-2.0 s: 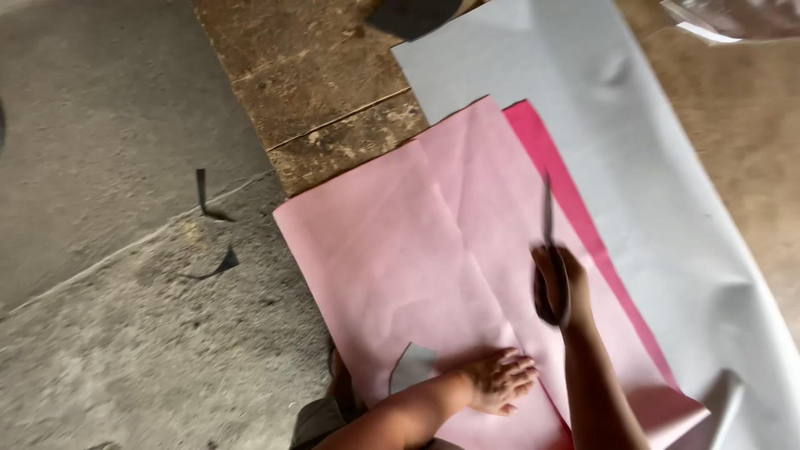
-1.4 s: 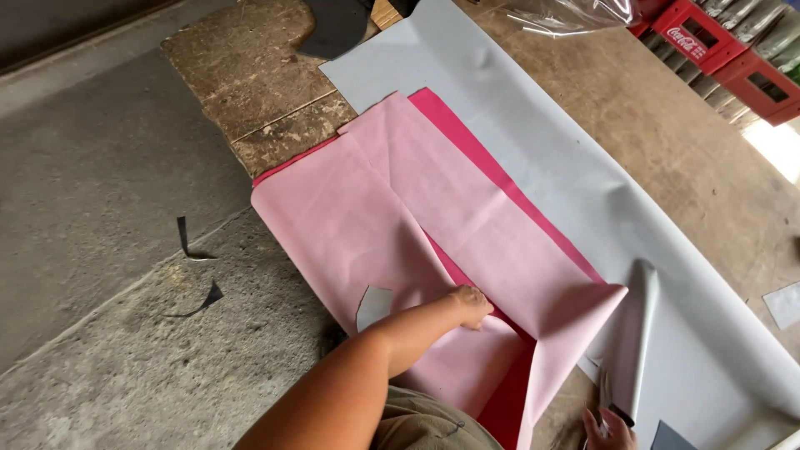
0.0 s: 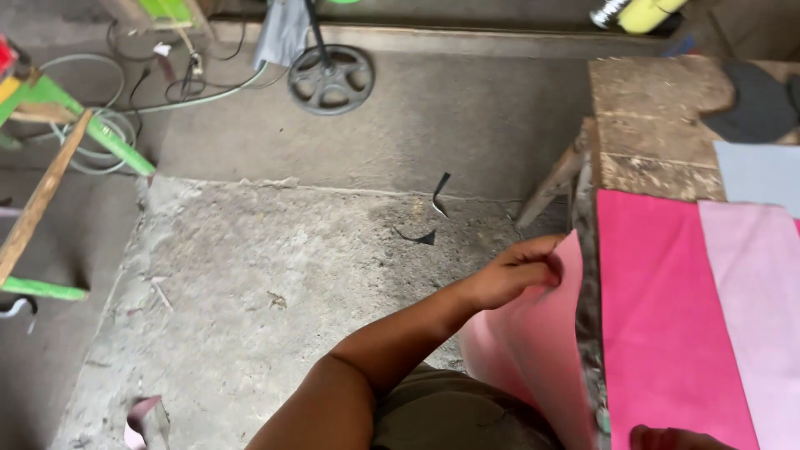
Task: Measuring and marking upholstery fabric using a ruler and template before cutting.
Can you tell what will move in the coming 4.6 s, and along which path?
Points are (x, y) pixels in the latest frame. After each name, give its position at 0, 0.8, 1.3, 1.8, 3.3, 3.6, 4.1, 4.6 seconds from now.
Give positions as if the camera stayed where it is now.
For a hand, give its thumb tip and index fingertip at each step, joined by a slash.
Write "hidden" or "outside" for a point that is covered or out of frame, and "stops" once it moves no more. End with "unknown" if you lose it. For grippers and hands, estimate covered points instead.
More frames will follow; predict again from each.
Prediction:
rectangular pink fabric piece: (538, 344) (650, 373) (648, 394) (633, 375) (705, 445) outside outside outside
left hand: (556, 279)/(568, 273) (618, 345)/(633, 331) (631, 368)/(615, 337) (601, 349)/(597, 336) (654, 380)/(664, 361) (700, 404)/(701, 405) outside outside
right hand: (681, 438)/outside (693, 395)/(698, 417) (721, 430)/outside (700, 415)/(724, 406) outside outside outside outside

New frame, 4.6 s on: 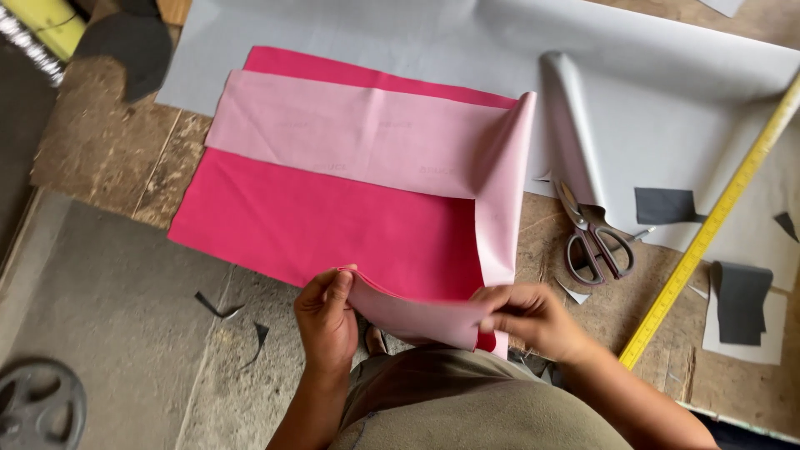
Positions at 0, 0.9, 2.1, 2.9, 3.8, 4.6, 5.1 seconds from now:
dark-handled scissors: (586, 233) (489, 240) (262, 277) (322, 347) hidden (430, 263) (430, 263)
rectangular pink fabric piece: (416, 319) (283, 307) (254, 345) (283, 342) (307, 316) (272, 307) (276, 310)
left hand: (346, 276)/(344, 270) (277, 254)/(277, 251) (213, 300)/(209, 297) (236, 307)/(265, 301) (259, 349)/(279, 321) (249, 311)/(232, 314) (257, 305)/(254, 309)
right hand: (481, 326)/(473, 320) (459, 243)/(464, 241) (244, 305)/(225, 280) (319, 342)/(285, 369) unknown

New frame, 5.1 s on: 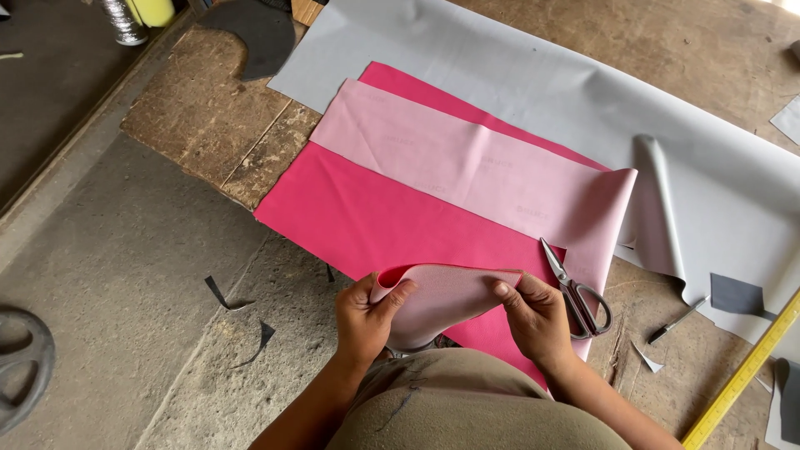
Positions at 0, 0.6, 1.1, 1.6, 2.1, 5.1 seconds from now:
dark-handled scissors: (569, 288) (569, 288) (569, 288) (566, 295) (451, 299) (769, 417)
rectangular pink fabric piece: (444, 297) (460, 301) (439, 319) (415, 302) (407, 309) (567, 249)
left hand: (410, 290)/(401, 293) (407, 280)/(404, 268) (419, 260)/(421, 256) (434, 269)/(435, 268) (419, 270)/(421, 268) (566, 283)/(570, 240)
right hand: (492, 277)/(486, 288) (522, 291)/(513, 305) (503, 348)/(484, 336) (550, 318)/(577, 299) (432, 326)/(449, 283) outside

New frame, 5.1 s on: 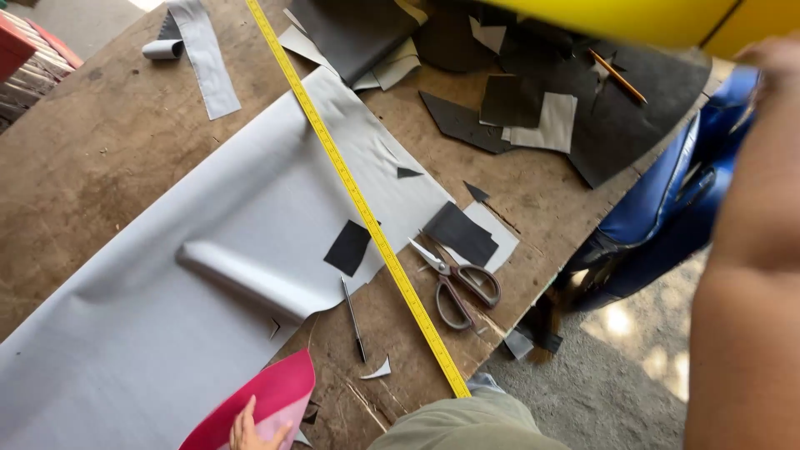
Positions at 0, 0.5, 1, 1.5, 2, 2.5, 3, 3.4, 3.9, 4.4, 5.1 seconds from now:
rectangular pink fabric piece: (256, 406) (221, 404) (180, 402) (260, 424) (265, 409) (263, 410) outside outside outside outside outside
long yellow ruler: (354, 194) (354, 194) (354, 194) (354, 194) (370, 210) (340, 288) (285, 299) (302, 306) (256, 360) (250, 343) outside
orange pencil: (618, 76) (619, 70) (614, 80) (459, 154) (388, 226) (391, 313) (355, 319) (364, 312) (327, 366) (407, 375) (390, 359)
right hand: (709, 82)/(713, 89) (631, 100)/(647, 84) (616, 110)/(633, 109) (470, 206)/(462, 208) (411, 270)/(421, 246) (390, 343)/(408, 335) (351, 354)/(377, 344) (369, 350)/(385, 340) (334, 408)/(353, 387) (404, 383)/(423, 392) (417, 395)/(434, 382)

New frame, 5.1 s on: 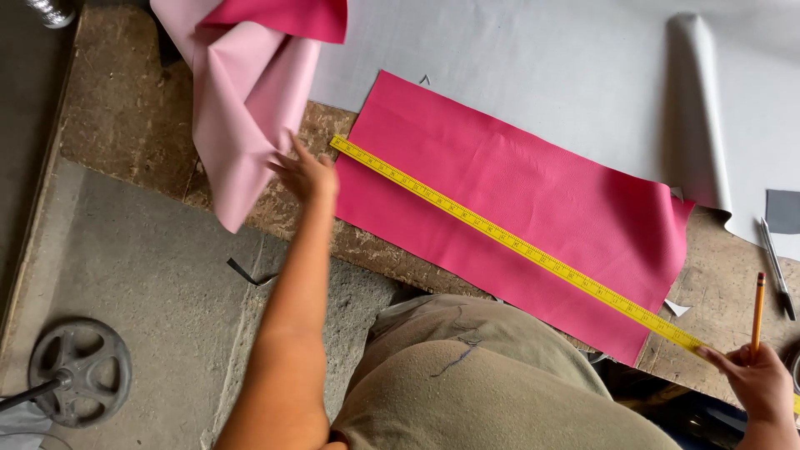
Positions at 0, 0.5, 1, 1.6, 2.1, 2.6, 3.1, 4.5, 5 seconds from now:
long yellow ruler: (550, 265) (555, 257) (570, 253) (580, 244) (423, 176) (423, 176) (423, 176) (587, 267) (556, 252)
orange pencil: (758, 315) (743, 291) (764, 311) (773, 296) (714, 166) (388, 133) (400, 157) (652, 314) (623, 301)
left hand: (321, 159)/(284, 132) (387, 173)/(353, 148) (396, 171)/(363, 146) (400, 172)/(361, 146) (399, 175)/(357, 146) (396, 177)/(353, 148) (396, 178)/(354, 149) (367, 189)/(336, 166) (392, 182)/(357, 157)
right hand: (698, 349)/(736, 365) (692, 327)/(730, 338) (721, 348)/(750, 343) (730, 331)/(760, 326) (631, 192)/(630, 179) (363, 134)/(360, 136) (378, 155)/(387, 157) (624, 301)/(635, 292) (603, 286)/(611, 276)

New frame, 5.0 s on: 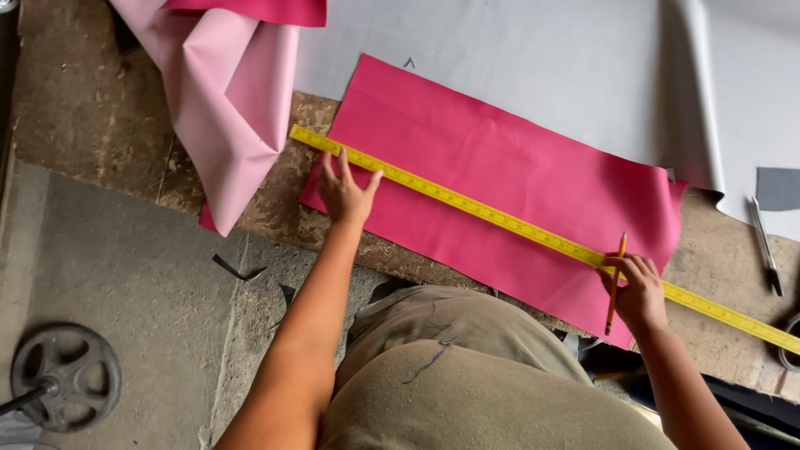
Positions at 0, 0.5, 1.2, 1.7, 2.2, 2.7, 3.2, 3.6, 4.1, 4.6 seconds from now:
long yellow ruler: (550, 240) (551, 233) (537, 213) (516, 210) stops
orange pencil: (615, 284) (673, 290) (698, 299) (483, 158) (356, 120) (667, 262) (334, 132) (637, 261) (355, 143) (686, 289)
right hand: (596, 269)/(603, 260) (652, 291)/(674, 272) (682, 290)/(705, 281) (463, 153)/(458, 152) (330, 118)/(340, 127) (622, 242)/(614, 246) (336, 139)/(348, 142) (606, 236)/(599, 241) (358, 147)/(364, 148) (660, 259)/(648, 256)

